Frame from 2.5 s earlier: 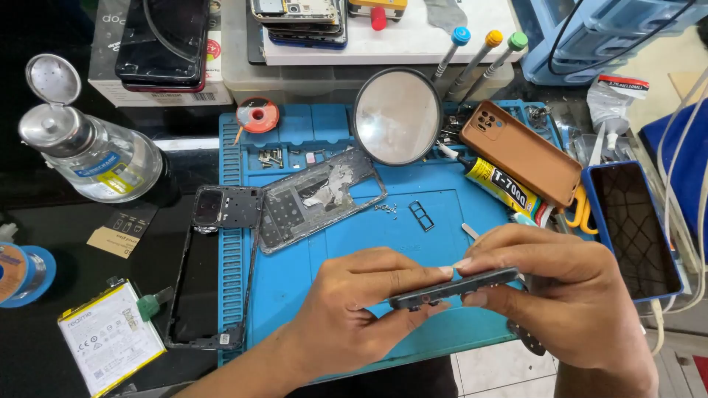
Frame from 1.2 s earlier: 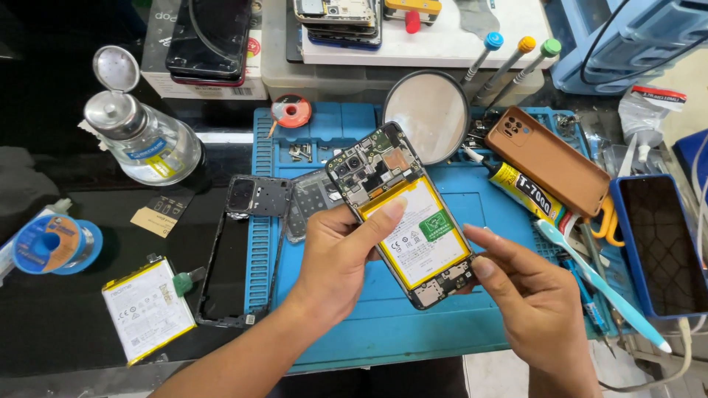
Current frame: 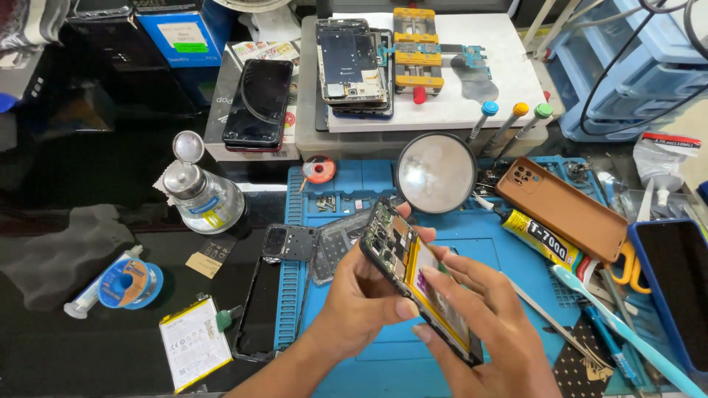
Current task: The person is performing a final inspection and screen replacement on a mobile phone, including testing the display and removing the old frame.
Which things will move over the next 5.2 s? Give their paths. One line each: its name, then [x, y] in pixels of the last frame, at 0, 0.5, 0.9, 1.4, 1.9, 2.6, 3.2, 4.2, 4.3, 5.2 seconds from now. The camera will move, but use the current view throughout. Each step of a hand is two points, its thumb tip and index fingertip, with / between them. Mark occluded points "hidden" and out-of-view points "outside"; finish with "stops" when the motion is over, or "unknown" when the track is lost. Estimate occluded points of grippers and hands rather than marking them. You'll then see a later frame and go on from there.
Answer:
backless Oppo smartphone: [420, 282] [415, 293] [401, 277] stops
left hand: [412, 306]/[407, 212] [410, 261]/[423, 259] [400, 247]/[395, 209] [405, 248]/[398, 213] [407, 248]/[398, 214] [407, 247]/[401, 219] [407, 248]/[399, 216] [407, 246]/[403, 226] stops
right hand: [424, 328]/[426, 270] [420, 351]/[419, 286] [437, 276]/[425, 266] [430, 269]/[423, 271] stops

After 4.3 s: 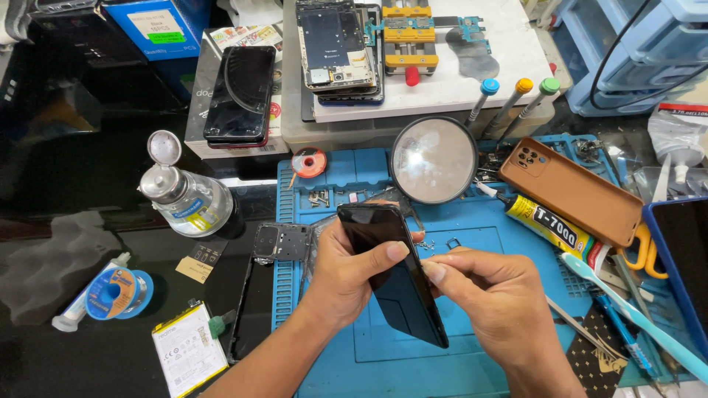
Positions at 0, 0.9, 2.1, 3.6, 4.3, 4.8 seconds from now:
backless Oppo smartphone: [395, 275] [394, 274] [394, 276] [400, 250] [402, 254] [402, 256]
left hand: [403, 246]/[401, 229] [403, 247]/[400, 223] [403, 246]/[401, 225] [372, 223]/[355, 206] [374, 226]/[359, 211] [371, 223]/[358, 213]
right hand: [428, 269]/[421, 275] [429, 267]/[420, 272] [430, 267]/[422, 271] [434, 271]/[429, 241] stops

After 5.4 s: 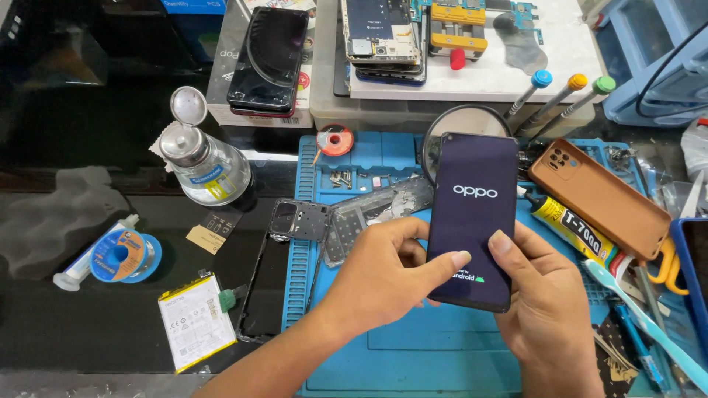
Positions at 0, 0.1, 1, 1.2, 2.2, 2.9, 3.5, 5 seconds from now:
backless Oppo smartphone: [473, 221] [469, 222] [452, 220] [454, 220] [464, 205] [446, 194] [449, 196] [466, 213]
left hand: [464, 257]/[453, 261] [462, 256]/[442, 266] [450, 242]/[440, 256] [451, 245]/[439, 259] [459, 246]/[451, 253] [445, 235]/[406, 263] [448, 241]/[444, 250] [462, 260]/[465, 258]
right hand: [499, 238]/[485, 218] [493, 242]/[482, 211] [463, 264]/[455, 213] [463, 265]/[456, 211] [462, 276]/[486, 199] [443, 298]/[496, 204] [479, 304]/[500, 223] [483, 297]/[472, 273]

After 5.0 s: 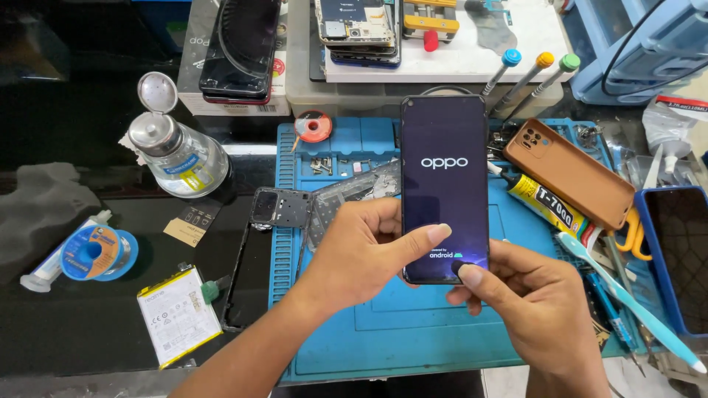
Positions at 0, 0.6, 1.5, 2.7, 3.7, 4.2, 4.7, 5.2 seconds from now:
backless Oppo smartphone: [445, 189] [470, 189] [450, 252] [441, 264] [442, 273] [461, 272] [452, 267] [436, 257]
left hand: [442, 232]/[445, 232] [455, 248]/[444, 250] [442, 235]/[389, 272] [430, 222]/[379, 268] [435, 239]/[435, 228] [447, 263]/[442, 237] [441, 254]/[432, 221] [419, 210]/[416, 183]
right hand: [465, 270]/[453, 249] [468, 275]/[462, 255] [455, 290]/[442, 276] [448, 300]/[433, 289] [441, 308]/[436, 287] [448, 300]/[456, 274] [450, 298]/[453, 275] [462, 292]/[448, 277]

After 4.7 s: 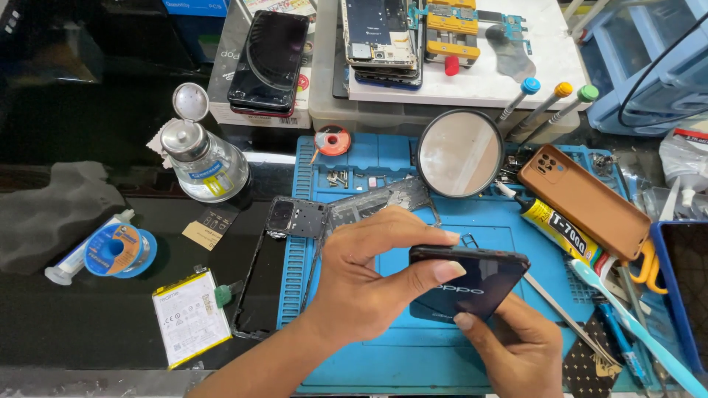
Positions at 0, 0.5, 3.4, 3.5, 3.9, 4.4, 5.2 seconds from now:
backless Oppo smartphone: [465, 285] [447, 273] [449, 308] stops
left hand: [457, 271]/[450, 238] [435, 226]/[433, 201] unknown
right hand: [460, 317]/[464, 293] [472, 311]/[458, 295] [496, 362]/[474, 322] [497, 365]/[473, 324] [466, 396]/[471, 328] [506, 365]/[501, 349] [511, 363]/[510, 349]

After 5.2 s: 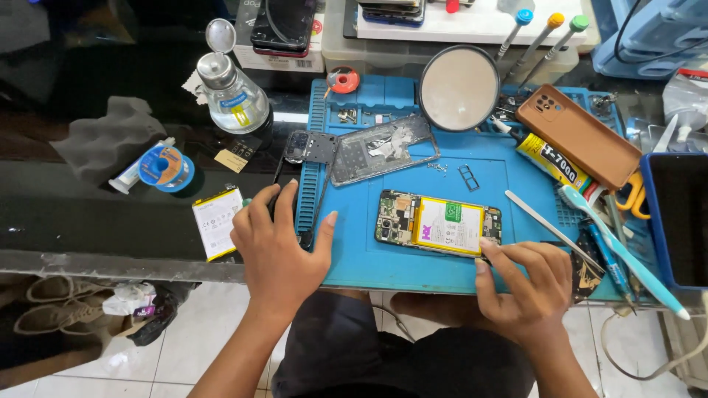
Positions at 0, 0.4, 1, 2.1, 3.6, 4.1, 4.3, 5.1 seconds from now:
black plastic phone mid-frame: [297, 190] [297, 189] [325, 194] [432, 253] [402, 249] [381, 252] [391, 253] [354, 257]
left hand: [329, 217]/[293, 187] [322, 214]/[290, 181] [344, 233]/[300, 195] [395, 191]/[396, 180] [393, 214]/[390, 183] [361, 219]/[370, 210] [369, 220]/[374, 207] [327, 228]/[336, 215]
right hand: [485, 258]/[484, 246] [484, 253]/[490, 237] [495, 240]/[494, 210] [455, 230]/[451, 198] [468, 234]/[449, 215] [470, 242]/[481, 193] [473, 243]/[466, 215] [450, 262]/[456, 194]

